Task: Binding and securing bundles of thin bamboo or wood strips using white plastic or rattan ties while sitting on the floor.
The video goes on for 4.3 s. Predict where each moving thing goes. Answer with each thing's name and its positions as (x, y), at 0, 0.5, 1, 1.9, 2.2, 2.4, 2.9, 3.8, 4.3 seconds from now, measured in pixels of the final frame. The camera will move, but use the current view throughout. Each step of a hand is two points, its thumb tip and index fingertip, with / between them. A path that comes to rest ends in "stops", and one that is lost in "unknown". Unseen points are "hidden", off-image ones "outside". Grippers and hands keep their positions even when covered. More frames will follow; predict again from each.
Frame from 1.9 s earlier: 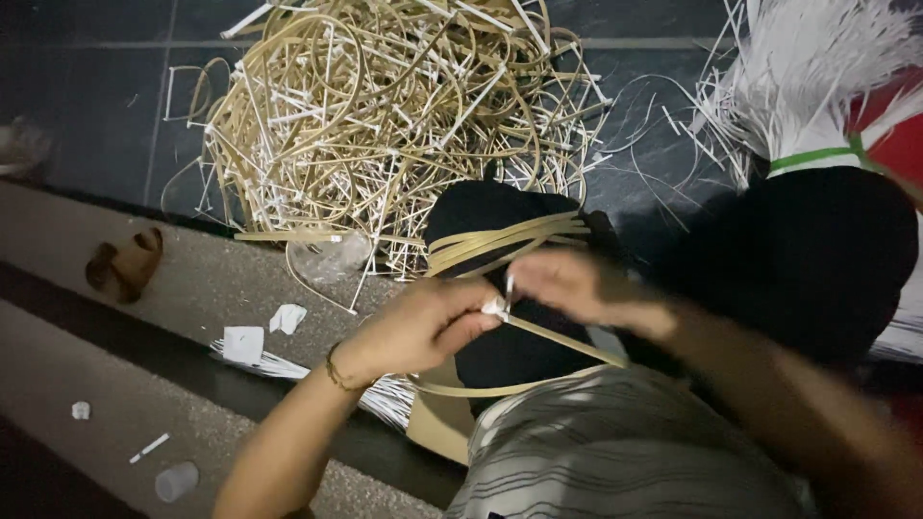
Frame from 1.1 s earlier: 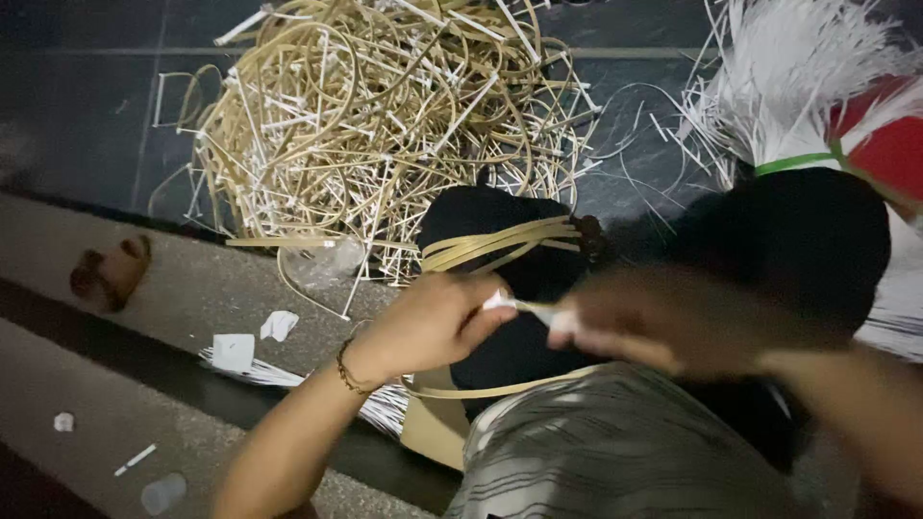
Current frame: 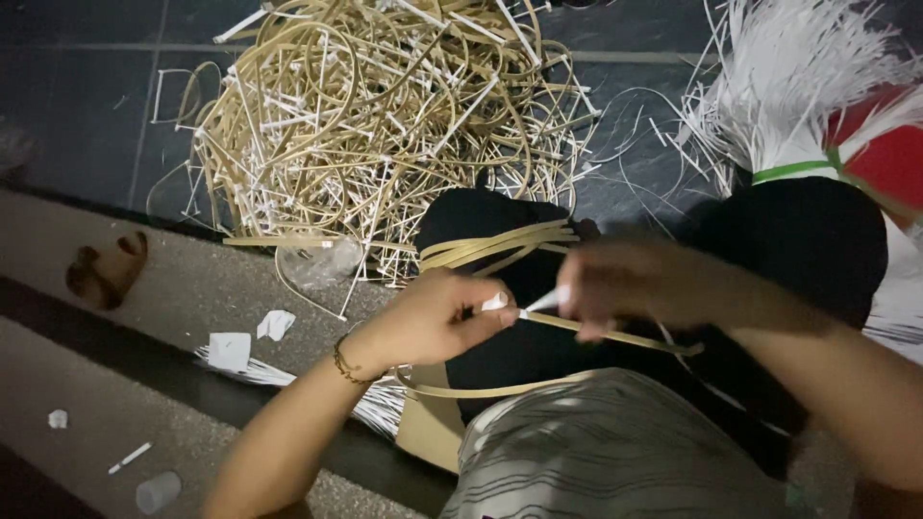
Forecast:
tan strip bent into a loop: (534, 317) (516, 285) (529, 345) (543, 320) (534, 306) (542, 322) (540, 306) stops
white binding strip: (552, 298) (512, 324) (537, 315) (526, 317) (554, 278) (560, 294) (548, 334) (563, 325) (553, 337)
left hand: (510, 324)/(507, 322) (498, 305)/(483, 298) (509, 349)/(499, 341) (525, 339)/(520, 327) (517, 316)/(508, 308) (521, 328)/(510, 317) (523, 322)/(507, 315) (519, 315)/(507, 309) (529, 319)/(508, 314)
right hand: (574, 285)/(566, 306) (552, 357)/(533, 344) (548, 331)/(554, 338) (542, 321)/(538, 328) (580, 284)/(569, 290) (594, 296)/(572, 300) (568, 360)/(560, 365) (590, 347)/(577, 339) (581, 354)/(567, 354)

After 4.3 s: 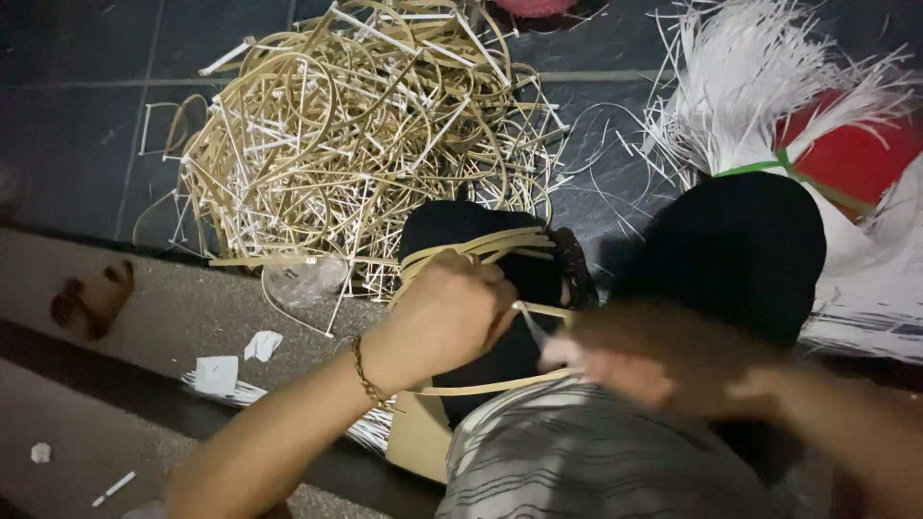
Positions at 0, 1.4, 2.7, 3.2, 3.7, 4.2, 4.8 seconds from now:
tan strip bent into a loop: (531, 307) (540, 335) (542, 328) (542, 354) (529, 319) (536, 313) (541, 339)
white binding strip: (539, 334) (532, 333) (543, 339) (554, 320) (548, 322) (539, 346) (549, 320)
left hand: (515, 317)/(495, 314) (522, 338)/(508, 331) (525, 330)/(521, 323) (528, 360)/(505, 352) (525, 335)/(501, 326) (522, 325)/(507, 319) (530, 343)/(521, 335)
right hand: (567, 348)/(554, 350) (561, 360)/(552, 368) (563, 361)/(560, 365) (567, 319)/(577, 326) (568, 337)/(562, 336) (572, 381)/(560, 375) (572, 330)/(567, 331)

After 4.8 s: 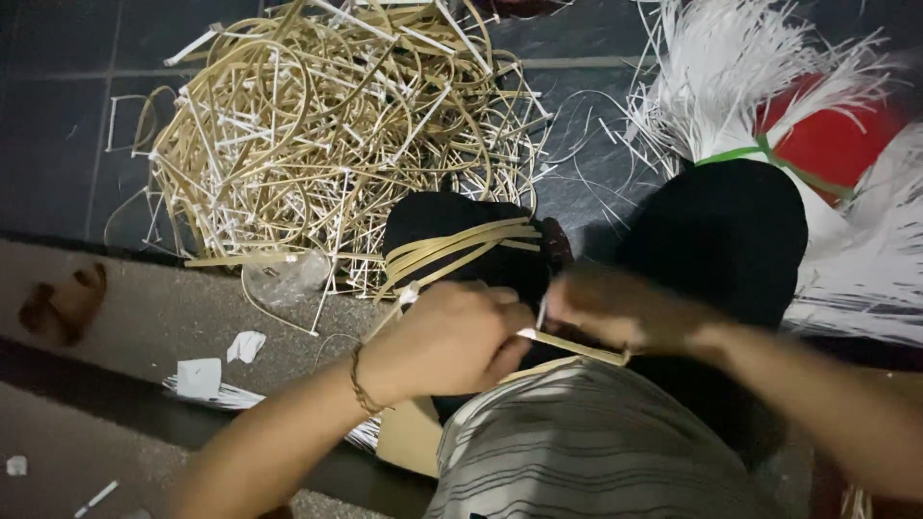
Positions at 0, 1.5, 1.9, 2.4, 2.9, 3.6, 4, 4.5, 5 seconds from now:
tan strip bent into a loop: (534, 334) (533, 321) (525, 309) (533, 333) (528, 337) (541, 372) (531, 338) stops
white binding strip: (541, 314) (540, 356) (534, 345) (539, 338) (548, 325) (542, 367) (536, 337) (546, 307) (547, 309)
left hand: (523, 339)/(514, 332) (522, 333)/(509, 324) (518, 322)/(502, 315) (525, 340)/(517, 331) (533, 353)/(527, 340) (536, 382)/(522, 365) (524, 344)/(515, 339) (530, 349)/(527, 334) (532, 347)/(514, 341)
right hand: (565, 324)/(559, 325) (571, 382)/(566, 397) (580, 374)/(557, 370) (565, 358)/(550, 355) (568, 325)/(561, 324) (553, 338)/(568, 357) (560, 349)/(554, 354) (569, 319)/(555, 312) (564, 312)/(565, 321)

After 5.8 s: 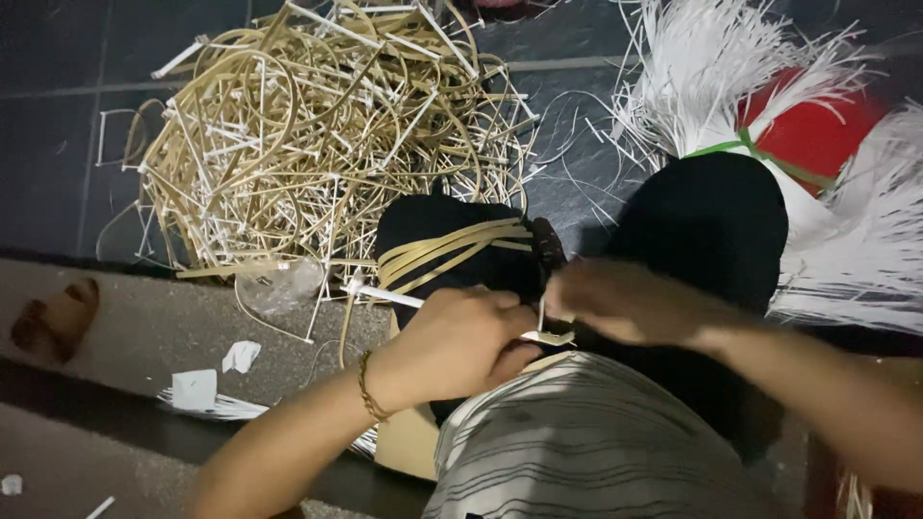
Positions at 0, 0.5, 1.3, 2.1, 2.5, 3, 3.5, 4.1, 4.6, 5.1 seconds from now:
tan strip bent into a loop: (528, 336) (528, 331) (508, 308) (445, 330) (440, 338) (432, 344) (406, 390) (445, 349) (451, 343) (454, 342)
white binding strip: (542, 313) (541, 304) (537, 290) (432, 233) (426, 233) (411, 246) (396, 265) (501, 228) (496, 353) (542, 349)
left hand: (527, 346)/(525, 331) (528, 343)/(523, 333) (524, 320)/(528, 311) (457, 263)/(461, 252) (475, 284)/(481, 267) (484, 302)/(481, 276) (424, 360)/(437, 353) (514, 307)/(507, 298) (497, 303)/(506, 286) (511, 300)/(516, 286)
right hand: (562, 327)/(549, 320) (557, 310)/(566, 310) (546, 291)/(545, 282) (520, 301)/(504, 262) (508, 313)/(486, 268) (499, 319)/(485, 273) (464, 328)/(449, 305) (497, 261)/(512, 267) (516, 353)/(504, 338) (539, 268)/(538, 301)

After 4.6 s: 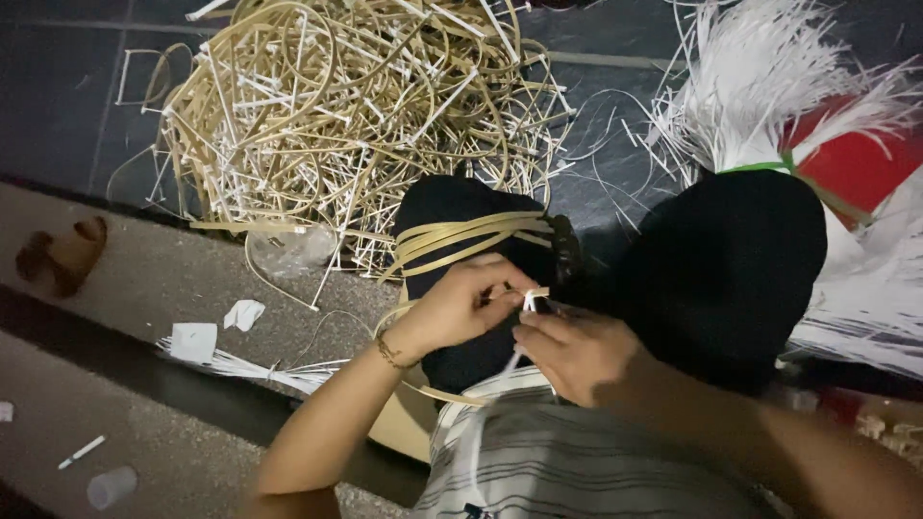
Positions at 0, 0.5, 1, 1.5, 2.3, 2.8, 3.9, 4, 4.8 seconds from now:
tan strip bent into a loop: (469, 339) (472, 338) (474, 338) (477, 337) (475, 341) (478, 335) (484, 338) stops
white binding strip: (513, 353) (560, 354) (555, 261) (574, 314) (548, 248) (564, 362) (543, 247) (547, 248) (558, 292)
left hand: (520, 303)/(531, 287) (536, 302)/(543, 288) (542, 300)/(549, 289) (551, 292)/(554, 279) (561, 315)/(544, 305) (540, 291)/(548, 285) (544, 301)/(536, 293) (544, 300)/(535, 294) (532, 289)/(543, 276)
right hand: (534, 356)/(523, 339) (564, 271)/(558, 304) (559, 263)/(548, 276) (589, 322)/(586, 326) (540, 259)/(554, 280) (566, 357)/(556, 342) (566, 238)/(526, 237) (572, 235)/(529, 237) (561, 288)/(564, 284)

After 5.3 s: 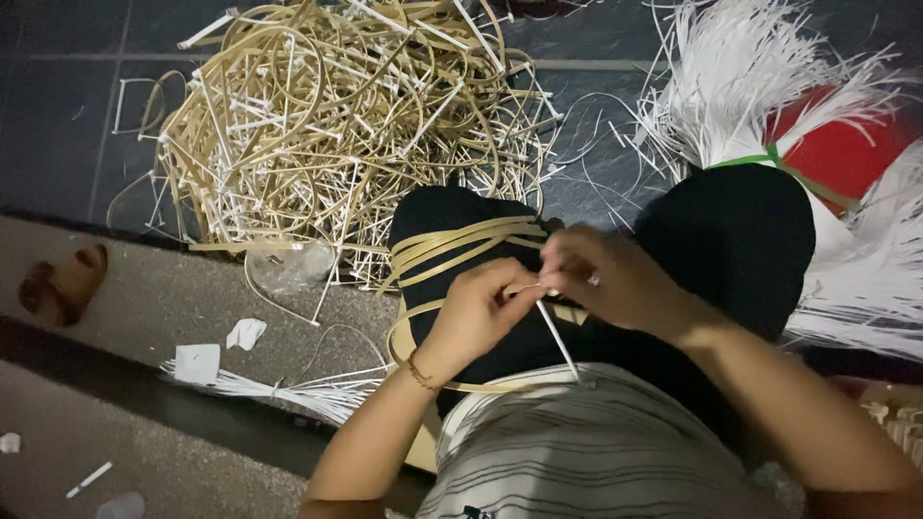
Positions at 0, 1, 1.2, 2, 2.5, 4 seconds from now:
tan strip bent into a loop: (482, 336) (488, 338) (489, 339) (492, 331) (483, 328) (541, 117)
white binding strip: (551, 285) (542, 287) (534, 278) (537, 319) (526, 323) (536, 222)
left hand: (542, 294)/(535, 289) (551, 304)/(530, 299) (547, 294)/(528, 294) (519, 295)/(534, 272) (515, 280)/(531, 262) (513, 238)/(510, 228)
right hand: (546, 280)/(550, 265) (540, 280)/(538, 290) (534, 268)/(532, 274) (540, 288)/(522, 286) (562, 371)/(549, 346) (658, 357)/(635, 319)

